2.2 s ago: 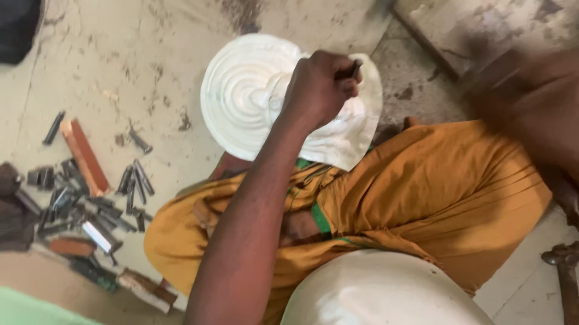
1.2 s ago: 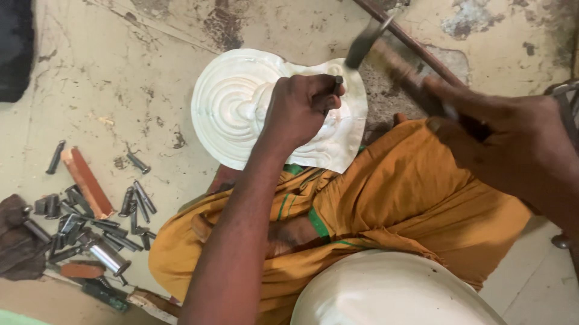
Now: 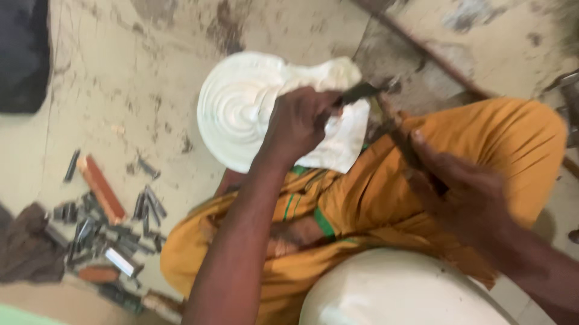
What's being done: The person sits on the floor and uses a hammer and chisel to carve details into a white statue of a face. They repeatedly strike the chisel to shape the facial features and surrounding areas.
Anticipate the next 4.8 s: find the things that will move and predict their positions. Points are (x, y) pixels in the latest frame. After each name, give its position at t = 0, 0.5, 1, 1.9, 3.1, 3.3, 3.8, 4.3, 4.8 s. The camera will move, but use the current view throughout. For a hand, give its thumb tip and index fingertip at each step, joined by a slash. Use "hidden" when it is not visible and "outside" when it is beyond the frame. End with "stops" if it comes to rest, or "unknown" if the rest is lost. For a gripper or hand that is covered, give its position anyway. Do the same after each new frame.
hammer with wooden handle: (403, 143) (398, 163) (432, 171) (415, 172) (394, 155) (450, 133) (433, 145) (403, 153) (404, 147)
small steel chisel: (331, 107) (335, 109) (348, 105) (341, 103) (335, 105) (341, 95) (333, 100) (329, 103) (336, 103)
left hand: (334, 103)/(341, 92) (330, 112)/(349, 105) (333, 112)/(353, 100) (336, 100)/(346, 101) (333, 108)/(342, 100) (334, 109)/(345, 101) (327, 105)/(342, 96) (329, 99)/(336, 101) (332, 107)/(340, 105)
right hand: (426, 164)/(432, 128) (408, 187)/(423, 158) (419, 186)/(423, 167) (399, 178)/(394, 175) (403, 177)/(404, 168) (415, 170)/(410, 168) (423, 175)/(418, 162) (394, 166)/(397, 166) (400, 169)/(409, 160)

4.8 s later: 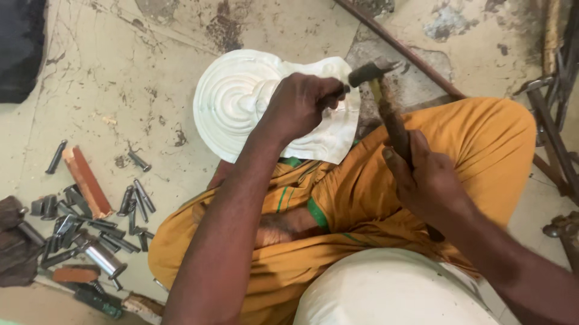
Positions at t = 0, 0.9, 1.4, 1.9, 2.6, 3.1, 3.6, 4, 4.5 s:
white face statue: (274, 107) (247, 103) (241, 78) (234, 70) (220, 80) (221, 110) (217, 156) stops
hammer with wooden handle: (398, 137) (362, 57) (353, 95) (365, 85) (340, 93) (333, 134) (458, 89) (512, 91) hidden
small steel chisel: (335, 94) (260, 141) (248, 85) (220, 81) (210, 83) (237, 58) (192, 121) (146, 197) hidden
left hand: (331, 97)/(338, 96) (261, 142)/(267, 146) (253, 89)/(255, 83) (227, 81)/(231, 76) (211, 85)/(220, 73) (234, 61)/(232, 46) (193, 116)/(194, 109) (165, 189)/(163, 184) (199, 279)/(194, 278)
right hand: (395, 157)/(402, 150) (346, 75)/(345, 57) (335, 110)/(336, 88) (349, 108)/(349, 88) (329, 120)/(330, 106) (324, 152)/(323, 143) (449, 124)/(441, 112) (501, 116)/(498, 107) (332, 131)/(329, 132)

